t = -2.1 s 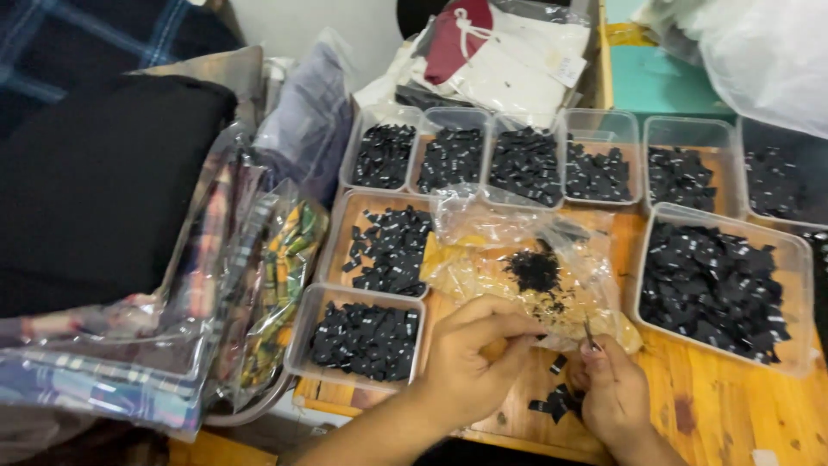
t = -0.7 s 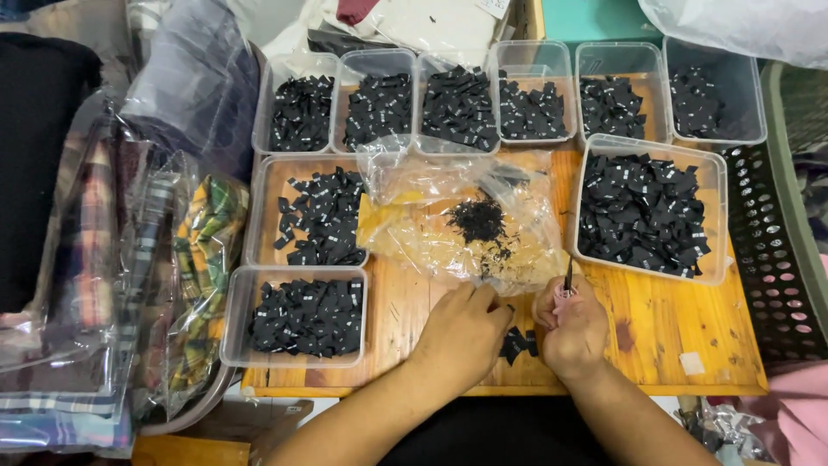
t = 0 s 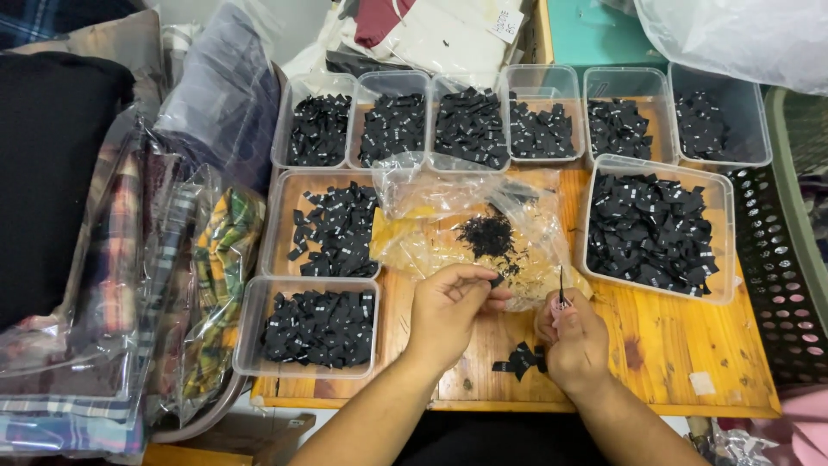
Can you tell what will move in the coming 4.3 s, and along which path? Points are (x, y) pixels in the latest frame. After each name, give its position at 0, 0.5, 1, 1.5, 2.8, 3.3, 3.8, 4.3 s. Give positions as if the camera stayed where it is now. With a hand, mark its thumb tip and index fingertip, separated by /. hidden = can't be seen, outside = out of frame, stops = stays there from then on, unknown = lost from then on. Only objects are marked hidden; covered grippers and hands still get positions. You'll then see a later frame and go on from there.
pink-handled thread snips: (563, 303) (527, 304) (518, 304) stops
right hand: (568, 307)/(545, 318) (533, 313)/(522, 319) (523, 314)/(515, 319) (522, 317)/(514, 322) (522, 314)/(516, 327) (522, 315)/(517, 328) (521, 314)/(521, 330) (520, 313)/(526, 332)

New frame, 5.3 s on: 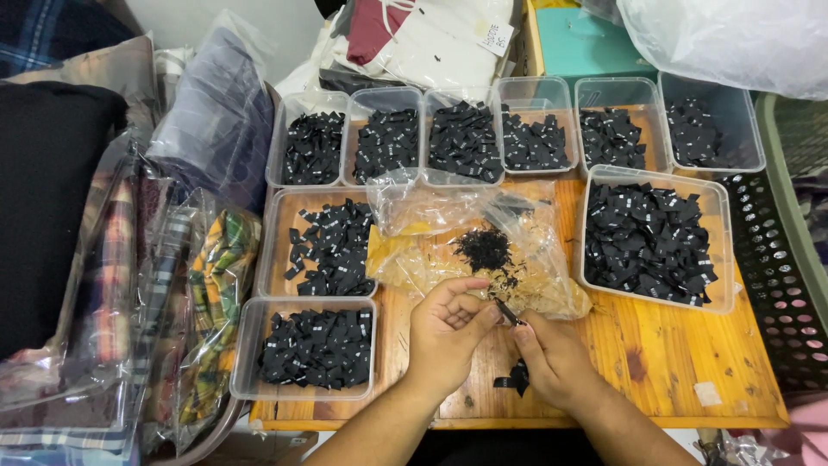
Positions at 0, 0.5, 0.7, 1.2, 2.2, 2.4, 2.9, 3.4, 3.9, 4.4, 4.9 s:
pink-handled thread snips: (515, 321) (514, 320) (514, 319) (534, 313) (530, 316) (530, 316) (545, 325) (540, 325) (545, 321) (549, 320) (534, 316)
small black fabric label: (494, 300) (493, 299) (493, 299) (490, 293) (481, 308) (497, 306) (508, 315) (509, 313) (514, 317) (516, 320) (500, 304)
left hand: (499, 311)/(488, 285) (497, 310)/(486, 284) (497, 309)/(486, 283) (480, 307)/(490, 285) (499, 315)/(497, 302) (503, 316)/(506, 299) (514, 329)/(515, 297) (511, 325)/(511, 298) (512, 331)/(512, 293) (520, 332)/(524, 311) (500, 314)/(504, 298)
right hand: (519, 330)/(523, 347) (517, 330)/(520, 347) (517, 328)/(522, 348) (539, 320)/(534, 344) (537, 325)/(524, 339) (536, 324)/(524, 340) (526, 331)/(525, 314) (521, 330)/(520, 322) (525, 328)/(524, 314) (527, 324)/(527, 318) (538, 324)/(518, 331)

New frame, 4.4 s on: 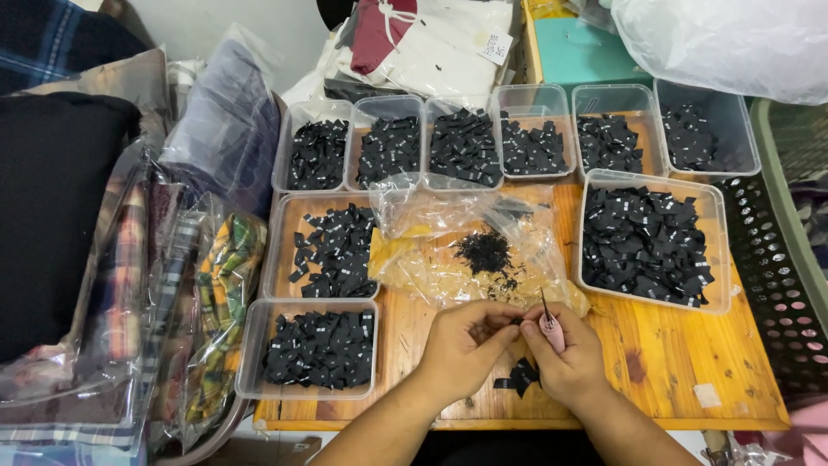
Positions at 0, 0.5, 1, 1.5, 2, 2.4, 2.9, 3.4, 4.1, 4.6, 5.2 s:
pink-handled thread snips: (549, 321) (533, 316) (521, 319) (516, 321) (514, 321) (515, 322) (513, 322) (513, 321) (521, 316) (525, 316) (517, 319)
small black fabric label: (516, 321) (500, 305) (497, 302) (497, 305) (498, 306) (498, 306) (497, 307) (494, 304) (494, 301) stops
left hand: (520, 331)/(523, 311) (500, 315)/(504, 299) (494, 311)/(500, 305) (495, 311)/(498, 304) (494, 312)/(498, 306) (494, 313)/(498, 307) (496, 313)/(499, 307) (495, 313)/(498, 306) (492, 308)/(497, 302) (480, 299)/(489, 288) (485, 301)/(489, 295)
right hand: (527, 325)/(527, 319) (537, 324)/(518, 332) (523, 330)/(519, 342) stops

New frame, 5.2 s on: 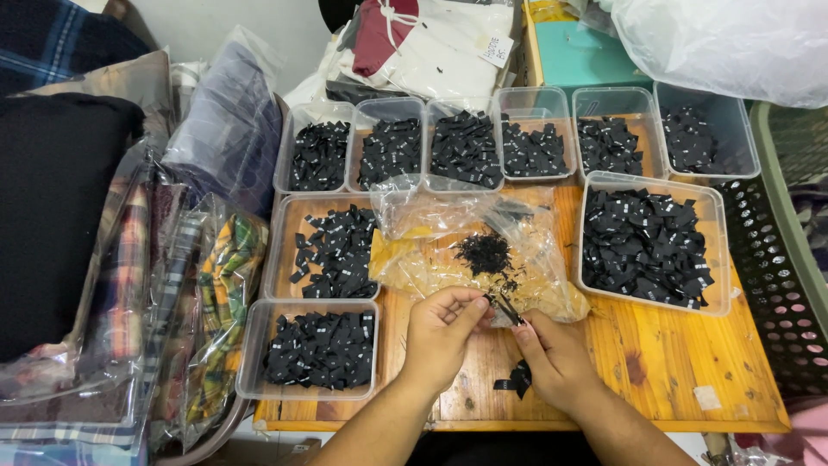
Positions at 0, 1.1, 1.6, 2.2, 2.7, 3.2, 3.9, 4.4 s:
pink-handled thread snips: (517, 321) (513, 322) (528, 314) (530, 313) (529, 314) (543, 319) (552, 315) (553, 314)
small black fabric label: (489, 299) (493, 304) (495, 306) (491, 301) (495, 306) (517, 319) stops
left hand: (486, 303)/(489, 297) (495, 313)/(499, 314) (494, 312)/(499, 310) (474, 299)/(492, 292) (487, 309)/(499, 299) (516, 332)/(521, 310) (515, 332)/(511, 312) (516, 330)/(512, 306)
right hand: (522, 330)/(518, 344) (516, 332)/(517, 346) (529, 321)/(519, 335) (533, 321)/(525, 340) (532, 322)/(529, 345) (526, 330)/(526, 313) (527, 328)/(527, 331) (526, 326)/(527, 327)

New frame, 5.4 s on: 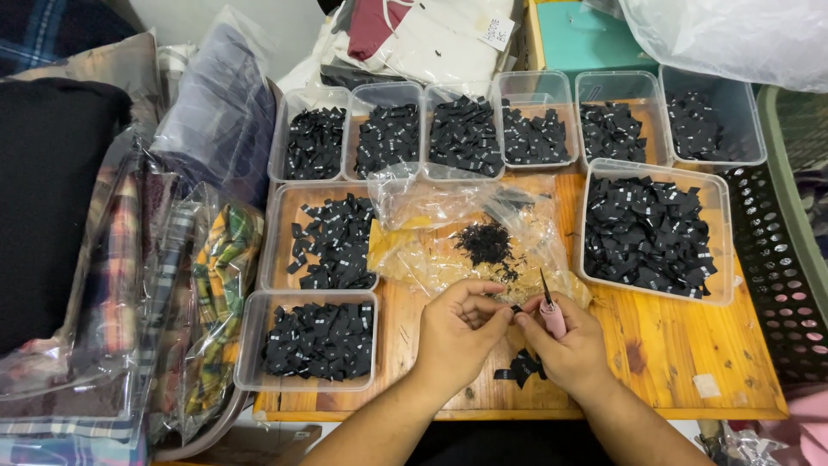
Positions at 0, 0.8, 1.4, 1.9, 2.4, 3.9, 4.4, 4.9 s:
small black fabric label: hidden hidden hidden hidden hidden hidden (506, 323) (493, 311)
left hand: (512, 311)/(505, 290) (503, 310)/(492, 281) (512, 317)/(500, 286) (499, 317)/(490, 291) (333, 269)/(330, 253) (503, 360)/(512, 351) (501, 334)/(508, 309) (493, 315)/(499, 305)

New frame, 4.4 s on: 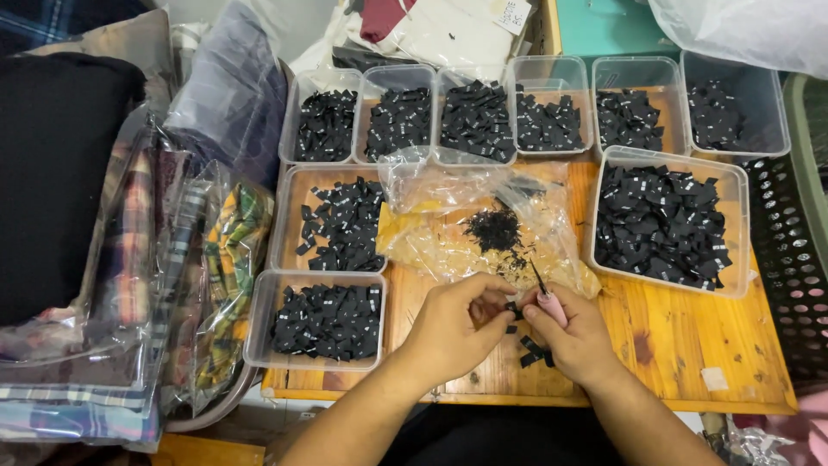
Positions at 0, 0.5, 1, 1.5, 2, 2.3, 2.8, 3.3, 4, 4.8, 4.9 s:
pink-handled thread snips: (545, 294) (549, 292) (557, 294) (571, 286) (569, 286) (561, 290) (564, 285) (549, 290) (554, 289) (521, 294) (521, 294)
small black fabric label: (514, 308) (502, 295) (521, 303) (528, 300) (523, 298) (515, 310) (542, 278) (518, 294) (520, 295) (499, 270) (497, 270)
left hand: (509, 318)/(516, 294) (502, 299)/(508, 288) (515, 312)/(522, 273) (520, 309)/(536, 286) (505, 311)/(532, 289) (507, 292)/(525, 271) (512, 306)/(545, 284) (516, 296)/(534, 278) (523, 302)/(530, 288) (495, 276)/(499, 268) (494, 277)/(496, 267)
right hand: (527, 310)/(523, 307) (530, 310)/(525, 303) (529, 310)/(529, 305) (541, 299)/(541, 303) (541, 300)/(539, 297) (535, 306)/(533, 304) (537, 303)/(539, 308) (527, 308)/(531, 312) (530, 305)/(530, 305) (526, 307)/(519, 317) (525, 306)/(520, 319)

